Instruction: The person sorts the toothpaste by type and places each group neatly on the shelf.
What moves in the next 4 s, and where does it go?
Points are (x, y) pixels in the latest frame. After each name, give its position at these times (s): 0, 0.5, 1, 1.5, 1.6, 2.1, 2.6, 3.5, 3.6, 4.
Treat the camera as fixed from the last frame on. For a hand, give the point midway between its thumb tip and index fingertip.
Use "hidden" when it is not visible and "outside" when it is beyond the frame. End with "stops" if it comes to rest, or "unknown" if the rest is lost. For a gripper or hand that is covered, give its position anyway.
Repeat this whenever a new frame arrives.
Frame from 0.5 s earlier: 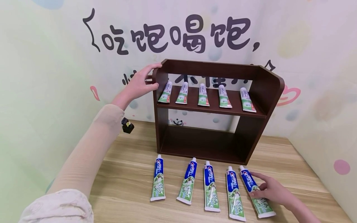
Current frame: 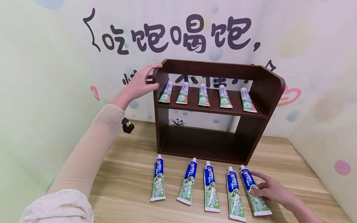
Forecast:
blue and green toothpaste tube: (254, 191) (250, 182) (238, 169) (224, 159) (220, 158) (208, 151) (197, 145) (183, 132) (181, 131) (176, 129)
right hand: (249, 181) (247, 171) (235, 160) (221, 151) (218, 149) (207, 143) (196, 138) (184, 126) (182, 125) (177, 123)

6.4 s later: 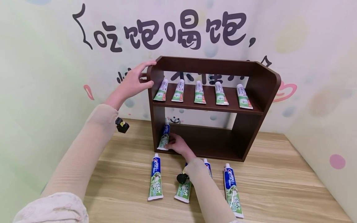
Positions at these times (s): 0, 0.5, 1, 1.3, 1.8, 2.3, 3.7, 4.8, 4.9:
right hand: (166, 139) (166, 140) (166, 140) (166, 140) (166, 140) (167, 135) (204, 142) (231, 168) (231, 169)

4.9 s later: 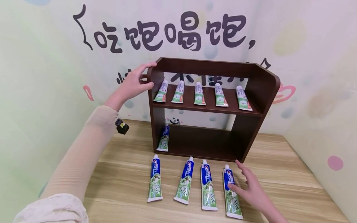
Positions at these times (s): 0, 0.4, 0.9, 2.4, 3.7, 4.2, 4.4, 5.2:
blue and green toothpaste tube: (231, 193) (231, 193) (231, 192) (228, 187) (218, 165) (213, 156) (210, 152) (198, 142)
right hand: (231, 171) (231, 176) (226, 181) (223, 176) (216, 155) (211, 146) (209, 143) (198, 133)

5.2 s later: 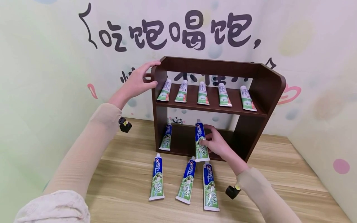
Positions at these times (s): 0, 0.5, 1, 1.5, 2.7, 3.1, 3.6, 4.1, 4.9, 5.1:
blue and green toothpaste tube: (201, 142) (194, 136) (187, 130) (182, 131) (181, 138) stops
right hand: (201, 133) (196, 129) (189, 123) (185, 125) (181, 134) (181, 135) (182, 135) (182, 133) (190, 131) (192, 133)

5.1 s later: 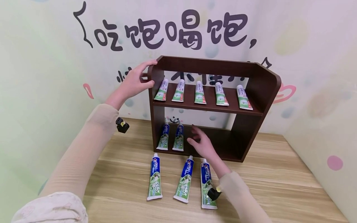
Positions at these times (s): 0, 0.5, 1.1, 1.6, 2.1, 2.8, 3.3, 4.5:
blue and green toothpaste tube: (207, 184) (207, 184) (207, 184) (207, 184) (206, 182) (207, 182) (210, 180) (212, 157)
right hand: (189, 132) (195, 142) (203, 158) (205, 168) (201, 173) (201, 172) (205, 168) (209, 146)

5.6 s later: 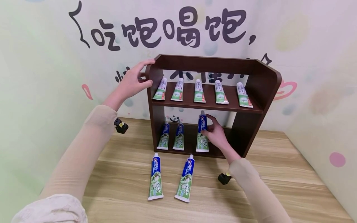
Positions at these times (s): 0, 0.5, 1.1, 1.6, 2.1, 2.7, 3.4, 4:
blue and green toothpaste tube: (202, 133) (202, 131) (200, 134) (199, 138) stops
right hand: (203, 122) (203, 121) (202, 125) (200, 128) (199, 133) stops

